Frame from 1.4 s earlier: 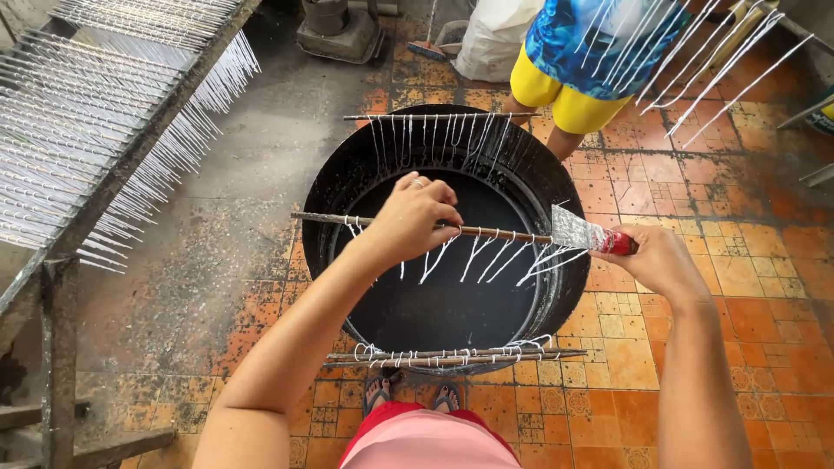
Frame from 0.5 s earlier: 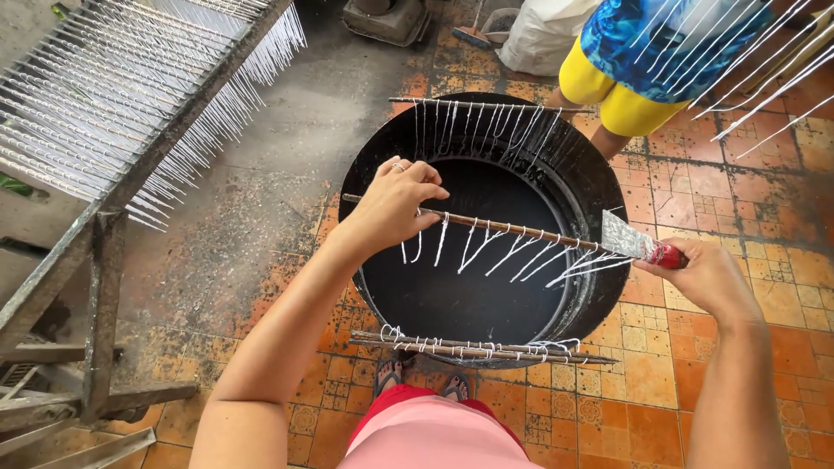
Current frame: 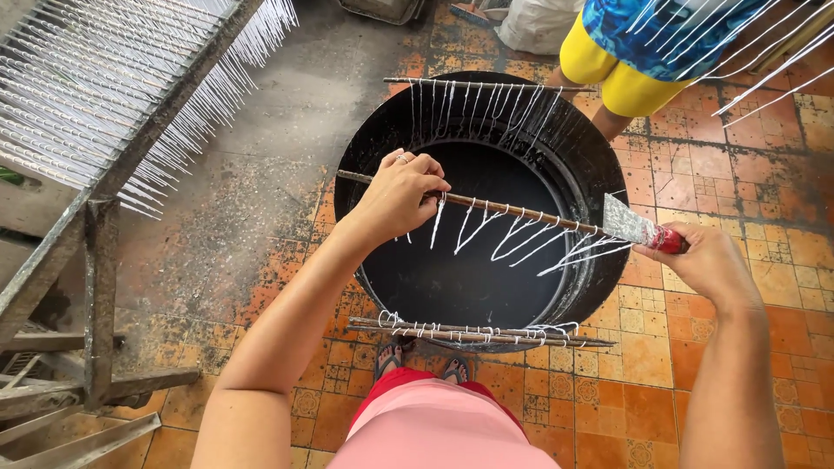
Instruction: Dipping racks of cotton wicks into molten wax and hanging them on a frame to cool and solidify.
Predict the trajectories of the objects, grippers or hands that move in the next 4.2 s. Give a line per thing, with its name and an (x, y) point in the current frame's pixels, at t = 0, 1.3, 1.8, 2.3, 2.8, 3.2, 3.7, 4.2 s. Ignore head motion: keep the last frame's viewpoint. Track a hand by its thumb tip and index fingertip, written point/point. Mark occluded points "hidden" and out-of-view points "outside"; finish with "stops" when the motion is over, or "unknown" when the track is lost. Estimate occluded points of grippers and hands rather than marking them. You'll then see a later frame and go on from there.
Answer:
wooden stick with white wicks: (498, 208) (503, 216) (504, 218) (507, 217) (506, 204) (510, 201) (503, 197) (516, 157)
red-handled metal scraper: (644, 232) (644, 232) (646, 233) (654, 234) (661, 213) (710, 240) (689, 233) (589, 230)
left hand: (434, 195)/(445, 193) (440, 208)/(452, 203) (442, 210)/(449, 203) (403, 187)/(414, 168) (387, 189)/(384, 188) (378, 190)/(377, 190) (372, 191)/(372, 193) (363, 164)/(362, 168)
right hand: (636, 248)/(646, 248) (635, 249)/(643, 247) (637, 251)/(649, 258) (642, 255)/(659, 265) (647, 235)/(667, 241) (653, 246)/(664, 225) (663, 249)/(662, 247) (584, 246)/(579, 248)

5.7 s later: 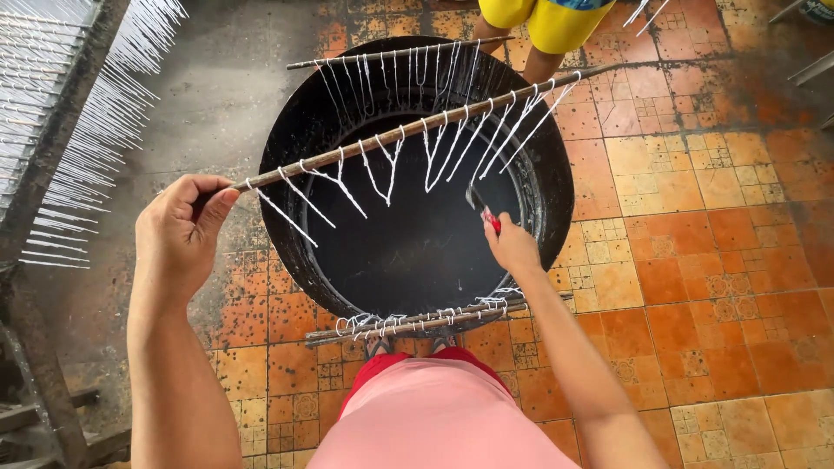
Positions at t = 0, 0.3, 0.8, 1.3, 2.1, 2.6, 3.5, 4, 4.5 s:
wooden stick with white wicks: (420, 126) (413, 139) (422, 144) (416, 130) (412, 123) (412, 118) (426, 128) (433, 120) (420, 125)
red-handled metal scraper: (483, 212) (579, 190) (539, 160) (501, 210) (453, 195) (473, 185) (459, 196) (432, 226) (441, 193)
left hand: (234, 193)/(231, 191) (239, 203)/(237, 200) (236, 215)/(234, 210) (229, 205)/(227, 205) (222, 201)/(226, 207) (223, 200)/(227, 206) (254, 205)/(260, 211) stops
right hand: (488, 225)/(499, 234) (573, 211)/(562, 215) (534, 181)/(532, 182) (503, 222)/(515, 233) (453, 216)/(464, 217) (475, 214)/(478, 210) (462, 225)/(465, 219) (435, 241)/(451, 243) (445, 218)/(446, 215)

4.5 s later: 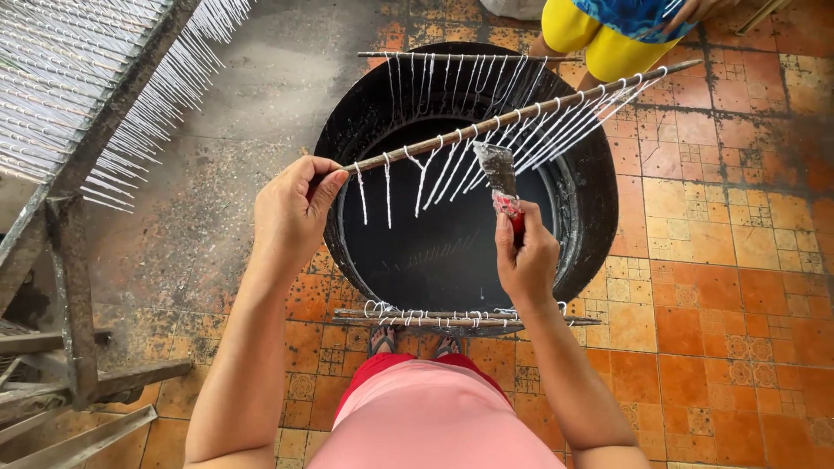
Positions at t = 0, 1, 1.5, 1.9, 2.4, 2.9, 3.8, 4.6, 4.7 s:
wooden stick with white wicks: (506, 120) (531, 117) (527, 111) (520, 129) (522, 133) (521, 136) (496, 149) (496, 148) (498, 140)
red-handled metal scraper: (504, 191) (439, 236) (518, 198) (531, 160) (551, 162) (486, 202) (640, 195) (649, 191) (611, 195)
left hand: (339, 171)/(339, 177) (353, 168)/(354, 177) (355, 165)/(355, 173) (366, 172)/(362, 178) (364, 172)/(364, 182) (362, 178)/(362, 185) (356, 180)/(344, 187) (348, 181)/(333, 189) (345, 178)/(330, 186)
right hand: (504, 216)/(504, 214) (442, 252)/(455, 258) (490, 227)/(494, 239) (491, 184)/(494, 195) (506, 182)/(503, 190) (450, 217)/(451, 219) (616, 201)/(601, 199) (632, 198)/(612, 197) (593, 208)/(579, 212)

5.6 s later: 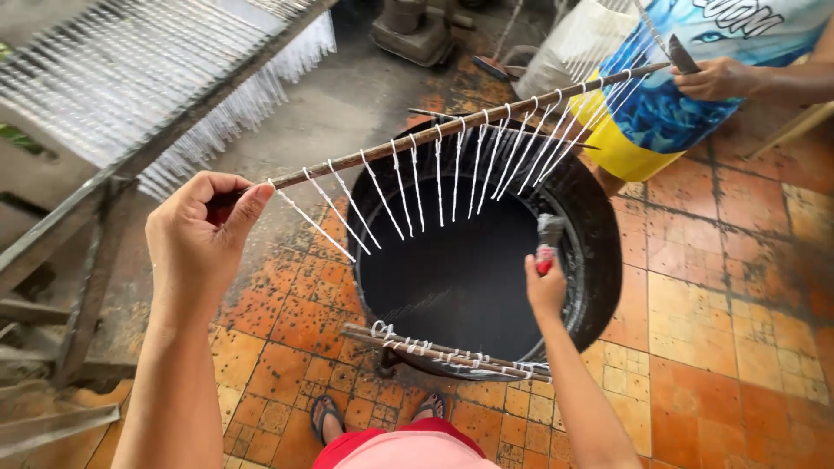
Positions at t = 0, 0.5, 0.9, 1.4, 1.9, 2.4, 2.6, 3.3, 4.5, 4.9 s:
wooden stick with white wicks: (450, 128) (133, 196) outside outside outside (35, 166) (45, 159) (67, 141) stops
red-handled metal scraper: (547, 248) (328, 131) (60, 81) outside outside (97, 159) (107, 163) (99, 160) (151, 223) (129, 277)
left hand: (268, 189)/(253, 200) outside outside outside outside outside outside outside outside (79, 318)/(102, 319)
right hand: (531, 258)/(541, 261) (282, 112)/(308, 104) (10, 81)/(27, 85) outside outside (75, 164)/(88, 166) (86, 168)/(99, 171) (81, 164)/(91, 167) (142, 219)/(134, 228) (126, 278)/(130, 271)

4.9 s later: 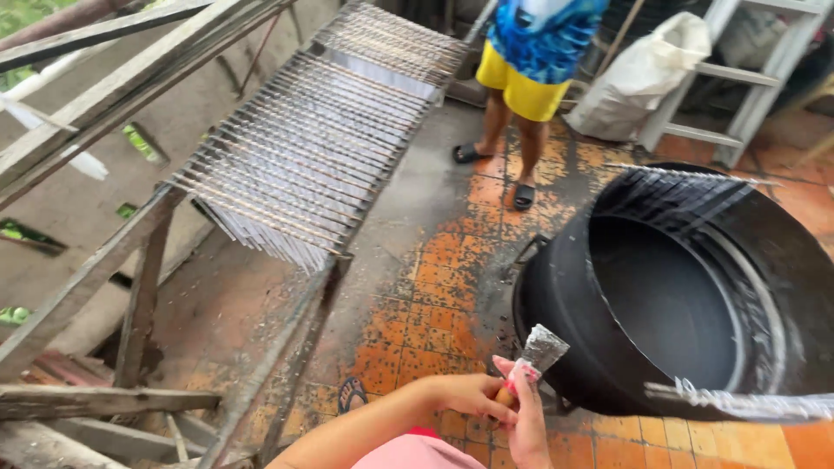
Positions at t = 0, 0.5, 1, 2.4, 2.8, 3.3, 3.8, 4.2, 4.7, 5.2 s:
red-handled metal scraper: (525, 370) (660, 283) (740, 256) (829, 432) outside outside outside outside outside outside
wooden stick with white wicks: (749, 403) (749, 403) (749, 403) (729, 403) (701, 362) (685, 226) (647, 322) (638, 324) (639, 324) (630, 327)
left hand: (516, 420)/(511, 416) (684, 308)/(683, 307) (755, 278)/(751, 280) (777, 402)/(771, 399) (750, 357)/(746, 357) (722, 224)/(717, 224) (669, 316)/(664, 312) (655, 321)/(652, 318) (663, 323)/(660, 321) (655, 323)/(652, 321)
right hand: (519, 371)/(497, 362) (597, 427)/(603, 406) (786, 360)/(777, 350) (833, 411)/(809, 394) outside outside/(832, 435) outside outside outside outside

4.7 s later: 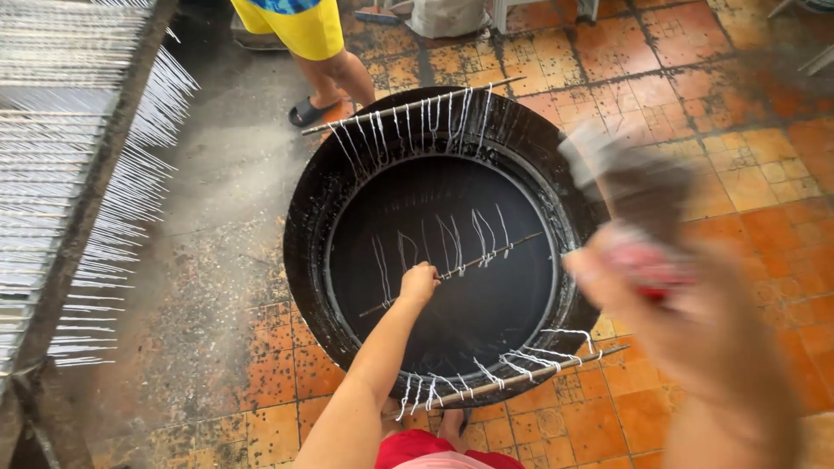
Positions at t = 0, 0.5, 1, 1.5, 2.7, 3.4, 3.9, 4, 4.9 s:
red-handled metal scraper: (639, 228) (577, 349) (580, 334) (799, 272) (558, 359) (554, 362) (553, 362) (554, 363) (600, 345)
wooden stick with white wicks: (452, 272) (451, 273) (458, 250) (457, 259) (455, 244) stops
left hand: (439, 282)/(436, 281) (437, 282)/(435, 280) (441, 260)/(439, 259) (436, 268)/(435, 267) (437, 256)/(435, 255) stops
right hand: (581, 265)/(622, 312) (554, 360)/(567, 385) (561, 347)/(567, 365) (706, 279)/(730, 250) (533, 371)/(534, 375) (529, 372)/(527, 372) (528, 370)/(530, 374) (531, 371)/(530, 374) (567, 347)/(564, 343)

